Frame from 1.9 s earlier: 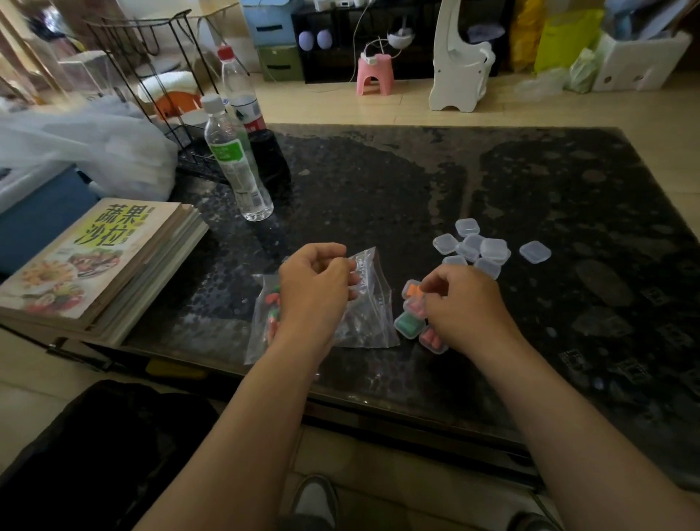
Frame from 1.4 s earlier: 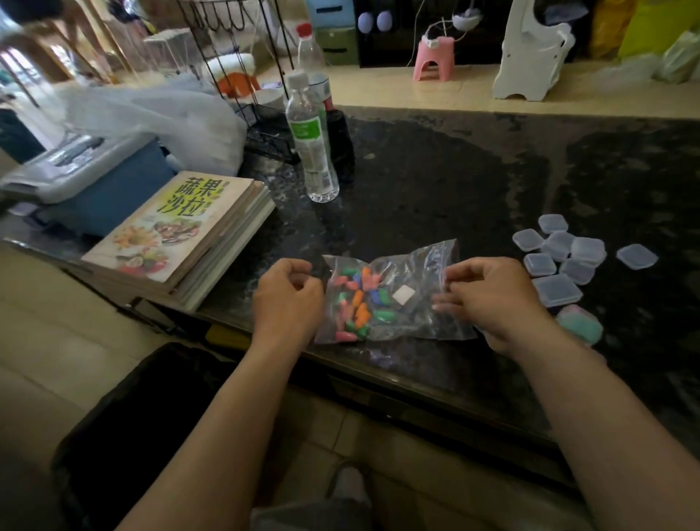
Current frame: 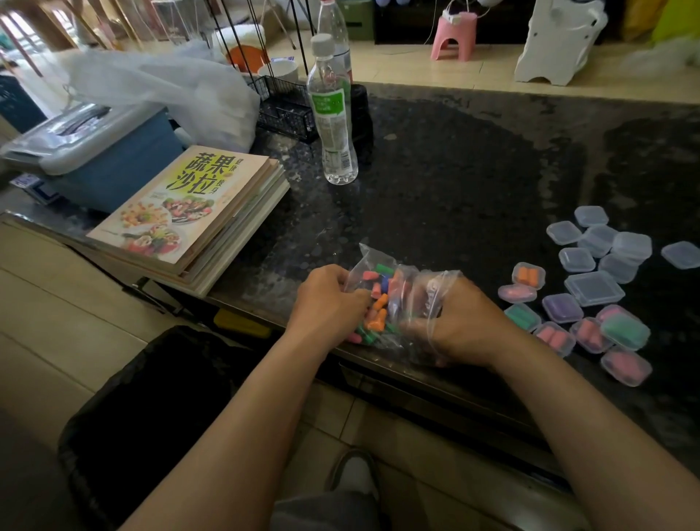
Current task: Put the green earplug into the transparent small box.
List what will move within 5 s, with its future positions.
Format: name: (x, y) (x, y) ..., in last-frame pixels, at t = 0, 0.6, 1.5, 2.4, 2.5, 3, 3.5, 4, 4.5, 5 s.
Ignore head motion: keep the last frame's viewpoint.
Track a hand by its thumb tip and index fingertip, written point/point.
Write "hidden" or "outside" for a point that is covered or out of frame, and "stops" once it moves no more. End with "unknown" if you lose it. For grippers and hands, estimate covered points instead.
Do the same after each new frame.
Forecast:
clear zip bag of earplugs: (394, 304) (391, 306) (392, 302) (362, 291) stops
pair of green earplugs: hidden hidden hidden (564, 275) (592, 281) (651, 297) outside outside (699, 264) (670, 260)
left hand: (371, 287)/(365, 284) (363, 289)/(363, 285) (350, 285)/(355, 280) (539, 280)/(550, 274) (558, 278)/(570, 275) (629, 281)/(653, 290) (624, 244)/(646, 271) (574, 261)/(578, 248) (591, 258)/(577, 249) (611, 234)/(606, 232)
right hand: (394, 325)/(396, 313) (383, 329)/(394, 306) (393, 317)/(397, 304) (544, 277)/(550, 273) (576, 282)/(574, 279) (677, 304)/(649, 274) outside/(682, 277) outside (692, 258)/(682, 269) (660, 254)/(650, 267)

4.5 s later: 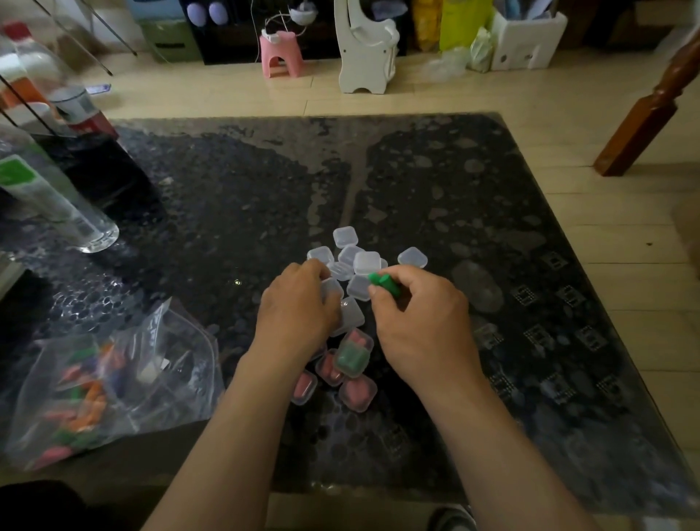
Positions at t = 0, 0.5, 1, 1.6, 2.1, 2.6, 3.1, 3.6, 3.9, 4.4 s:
pair of green earplugs: (384, 282) (356, 288) (273, 315) (275, 303) (258, 312) (241, 321) (246, 322) (242, 315) (236, 318) (230, 319)
small clear hinged box: (331, 289) (296, 301) (247, 319) (258, 307) (225, 311) (216, 307) (231, 317) (230, 316) (229, 317) (223, 316)
left hand: (333, 284)/(326, 276) (312, 271)/(309, 269) (225, 307)/(253, 296) (253, 314)/(262, 294) (230, 317)/(234, 291) (188, 284)/(205, 286) (224, 304)/(232, 297) (200, 314)/(221, 286) (199, 313)/(221, 287) (196, 307)/(215, 284)
right hand: (375, 279)/(377, 288) (347, 284)/(346, 296) (267, 312)/(254, 307) (264, 299)/(244, 292) (227, 308)/(203, 302) (248, 311)/(238, 298) (242, 317)/(242, 306) (253, 300)/(256, 272) (248, 307)/(252, 299) (249, 314)/(236, 303)

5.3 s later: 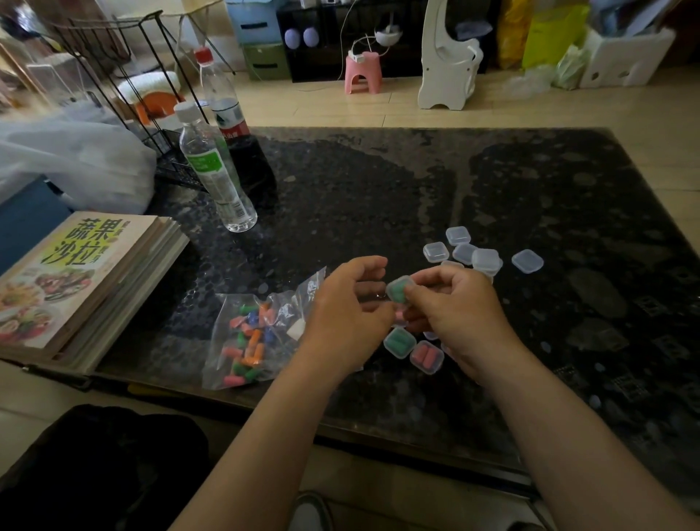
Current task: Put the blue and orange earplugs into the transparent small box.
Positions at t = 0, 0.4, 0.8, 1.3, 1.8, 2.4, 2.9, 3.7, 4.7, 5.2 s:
clear zip bag of earplugs: (266, 335) (266, 335) (266, 335) (266, 354) (275, 354) (276, 349) (285, 349) (288, 351) (270, 334) (270, 334)
pair of green earplugs: (399, 289) (404, 316) (406, 318) (408, 319) (408, 319) (408, 319) (408, 319) (408, 319) (408, 319) hidden
small clear hinged box: (399, 289) (404, 316) (406, 318) (408, 319) (408, 319) (408, 319) (408, 319) (408, 319) (408, 319) hidden
pair of blue earplugs: hidden hidden hidden hidden hidden hidden hidden (280, 327) (409, 283) (543, 268)
left hand: (395, 305)/(388, 260) (310, 278)/(321, 261) (224, 306)/(220, 292) (249, 326)/(249, 341) (246, 332)/(254, 343) (261, 332)/(262, 333) (269, 333)/(267, 328) (277, 332)/(268, 318) (379, 281)/(374, 255) (491, 262)/(491, 233)
right hand: (401, 281)/(406, 276) (408, 294)/(406, 289) (336, 315)/(322, 313) (289, 354)/(274, 347) (287, 350)/(279, 349) (274, 342)/(277, 338) (289, 347)/(277, 336) (275, 328)/(278, 327) (422, 286)/(407, 276) (548, 263)/(544, 256)

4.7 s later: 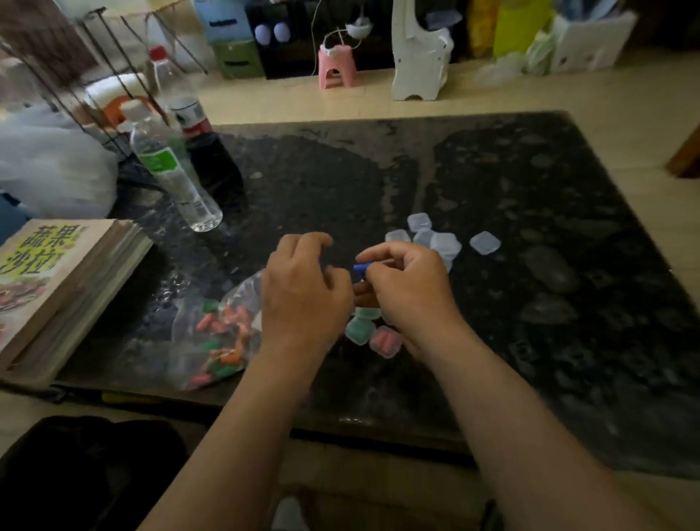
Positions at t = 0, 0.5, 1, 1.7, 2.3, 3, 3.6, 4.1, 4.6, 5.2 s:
pair of blue earplugs: (360, 269) (487, 247) (491, 233) (419, 298) hidden hidden hidden hidden hidden (406, 287)
small clear hinged box: (444, 243) (443, 241) (447, 234) (376, 287) (369, 275) (378, 272) (380, 276) (378, 283) (349, 290) (366, 304)
left hand: (330, 269)/(327, 244) (448, 245)/(448, 217) (455, 241)/(458, 225) (375, 283)/(379, 271) (381, 281)/(379, 258) (388, 286)/(373, 254) (374, 284)/(380, 267) (370, 299)/(373, 281) (328, 265)/(331, 266) (352, 275)/(356, 277)
right hand: (373, 271)/(356, 262) (493, 242)/(487, 235) (503, 233)/(497, 221) (422, 292)/(407, 286) (374, 263)/(370, 284) (382, 269)/(375, 261) (380, 272)/(370, 291) (370, 283)/(362, 296) (361, 293)/(360, 280) (366, 287)/(371, 280)

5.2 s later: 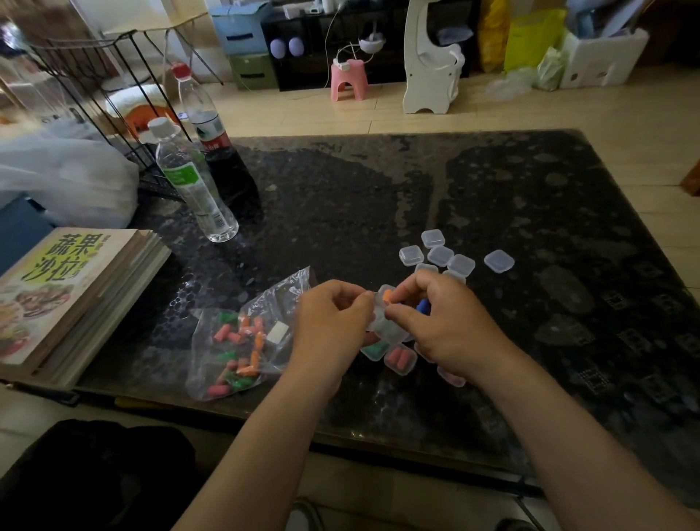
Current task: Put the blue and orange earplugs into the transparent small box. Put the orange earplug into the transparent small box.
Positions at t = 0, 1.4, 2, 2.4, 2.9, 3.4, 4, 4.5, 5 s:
pair of blue earplugs: (422, 307) (386, 313) (390, 309) (394, 308) (392, 299) (390, 310) stops
small clear hinged box: (382, 321) (377, 306) (385, 299) (394, 306) (392, 299) (390, 310) stops
left hand: (368, 292)/(373, 294) (363, 286)/(363, 282) (392, 314)/(390, 280) (386, 319)/(408, 286) (385, 299)/(382, 278) (329, 284)/(341, 265) (246, 293)/(253, 280) (339, 287)/(350, 271) (293, 287)/(304, 273)
right hand: (383, 305)/(387, 298) (389, 306)/(396, 301) (393, 302)/(395, 303) (389, 281)/(392, 292) (387, 293)/(395, 280) (391, 296)/(390, 292) (381, 294)/(373, 292) (413, 288)/(407, 266) (359, 297)/(346, 289)

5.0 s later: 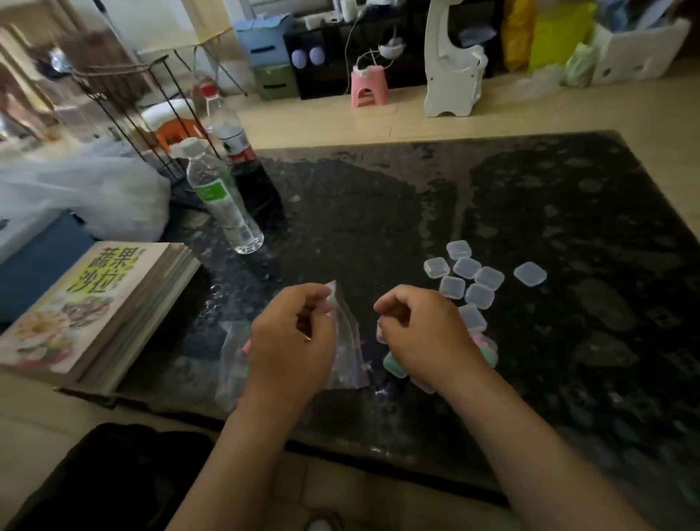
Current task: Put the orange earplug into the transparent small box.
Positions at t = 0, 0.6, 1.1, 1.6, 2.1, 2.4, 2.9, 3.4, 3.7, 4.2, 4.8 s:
clear zip bag of earplugs: (334, 348) (270, 359) (261, 404) (312, 513) (409, 511) (410, 471) (400, 386) (366, 316) (371, 291) (339, 297) (323, 289)
pair of orange earplugs: hidden hidden hidden hidden (413, 475) (423, 451) (426, 388) (408, 317) (396, 313) (406, 297) (466, 258)
left hand: (318, 303)/(329, 290) (221, 361)/(211, 353) (228, 384)/(246, 376) (304, 502)/(318, 424) (384, 468)/(389, 414) (391, 434)/(395, 392) (373, 380)/(371, 344) (346, 322)/(352, 306) (351, 292)/(358, 281) (307, 292)/(303, 283) (383, 269)/(391, 252)
right hand: (384, 313)/(370, 305) (318, 372)/(302, 370) (273, 394)/(281, 390) (334, 475)/(346, 447) (402, 481)/(409, 465) (393, 468)/(398, 449) (408, 395)/(410, 391) (397, 319)/(400, 309) (392, 316)/(388, 304) (410, 301)/(402, 286) (467, 261)/(465, 252)

